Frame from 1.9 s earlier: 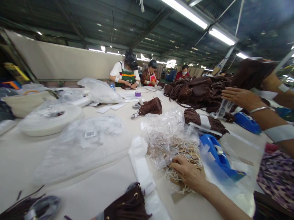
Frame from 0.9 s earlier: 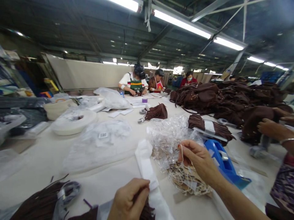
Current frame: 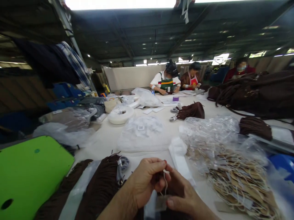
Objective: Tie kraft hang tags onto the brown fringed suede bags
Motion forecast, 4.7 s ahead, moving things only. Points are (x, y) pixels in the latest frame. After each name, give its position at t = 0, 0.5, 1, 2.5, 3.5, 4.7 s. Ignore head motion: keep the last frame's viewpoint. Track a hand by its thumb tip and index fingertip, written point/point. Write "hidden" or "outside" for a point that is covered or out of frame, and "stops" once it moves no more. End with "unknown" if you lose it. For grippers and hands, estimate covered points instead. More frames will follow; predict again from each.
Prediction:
kraft hang tag with white string: (162, 202) (151, 180) (126, 174) (133, 175) (131, 171) (123, 174)
left hand: (170, 163)/(170, 170) (130, 170)/(129, 168) (124, 168)/(126, 170) (122, 186)/(129, 182) (118, 181)/(125, 174) (118, 180)/(119, 183)
right hand: (173, 204)/(159, 168) (156, 182)/(151, 168) (126, 180)/(121, 161) (133, 169)/(132, 173) (130, 178)/(128, 184) (126, 179)/(126, 184)

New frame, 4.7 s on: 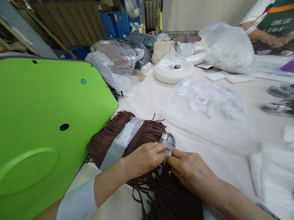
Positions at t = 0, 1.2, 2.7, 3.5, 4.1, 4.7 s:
kraft hang tag with white string: (168, 153) (165, 161) (162, 160) (165, 162) (157, 164) (161, 165)
left hand: (163, 158)/(162, 160) (158, 165)/(159, 164) (153, 166)/(159, 169) (146, 170)/(154, 174) (145, 167)/(148, 175) (152, 158)/(157, 164)
right hand: (172, 163)/(171, 169) (166, 162)/(164, 167) (164, 163)/(161, 167) (165, 165)/(163, 162) (161, 164)/(157, 169) (165, 163)/(161, 168)

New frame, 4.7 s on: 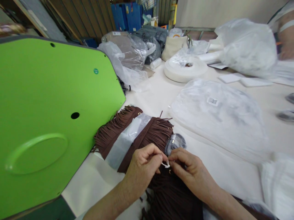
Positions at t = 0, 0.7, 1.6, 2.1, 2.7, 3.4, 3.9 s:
kraft hang tag with white string: (169, 163) (169, 163) (182, 160) (179, 162) (180, 162) (171, 186) (162, 178)
left hand: (161, 156)/(165, 162) (163, 161)/(171, 162) (166, 168)/(163, 170) (159, 176)/(155, 177) (161, 180)/(158, 186) (166, 188)/(166, 188) (176, 214)/(175, 192)
right hand: (172, 161)/(168, 166) (171, 161)/(168, 165) (184, 161)/(172, 158) (190, 170)/(171, 157) (187, 163)/(183, 170) (173, 188)/(171, 181) (166, 176)/(165, 180)

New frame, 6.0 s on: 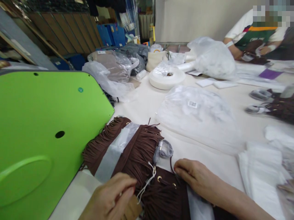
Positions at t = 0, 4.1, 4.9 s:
brown fringed suede bag: (188, 202) (199, 202) (206, 212)
coiled bag strap in plastic wrap: (164, 150) (181, 189) hidden
right hand: (177, 169)/(174, 176) (189, 174)/(186, 183) (187, 179)/(181, 183)

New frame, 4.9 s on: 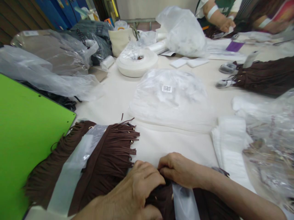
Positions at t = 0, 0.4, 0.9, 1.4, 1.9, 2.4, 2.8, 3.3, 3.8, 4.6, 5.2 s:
brown fringed suede bag: (184, 203) (184, 203) outside outside outside outside outside outside outside outside outside
left hand: outside/(163, 190) (164, 201)/(155, 194) (159, 175)/(159, 169) outside/(173, 214) outside/(180, 217) outside outside outside/(185, 216) outside unknown
right hand: (165, 173)/(160, 178) (169, 165)/(168, 174) (181, 191)/(173, 177) (193, 208)/(182, 184) outside outside outside outside outside unknown

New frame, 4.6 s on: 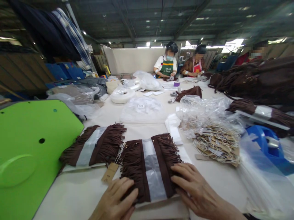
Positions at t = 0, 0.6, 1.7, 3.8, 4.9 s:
brown fringed suede bag: (152, 169) (154, 167) (159, 157) (143, 159) (142, 163)
left hand: (123, 204)/(130, 198) (174, 161)/(182, 158) (172, 149)/(172, 148) (127, 181)/(126, 179) (125, 192)/(123, 194)
right hand: (186, 184)/(177, 180) (188, 194)/(179, 160) (178, 167)/(177, 167) (131, 173)/(126, 169) (127, 162)/(120, 166)

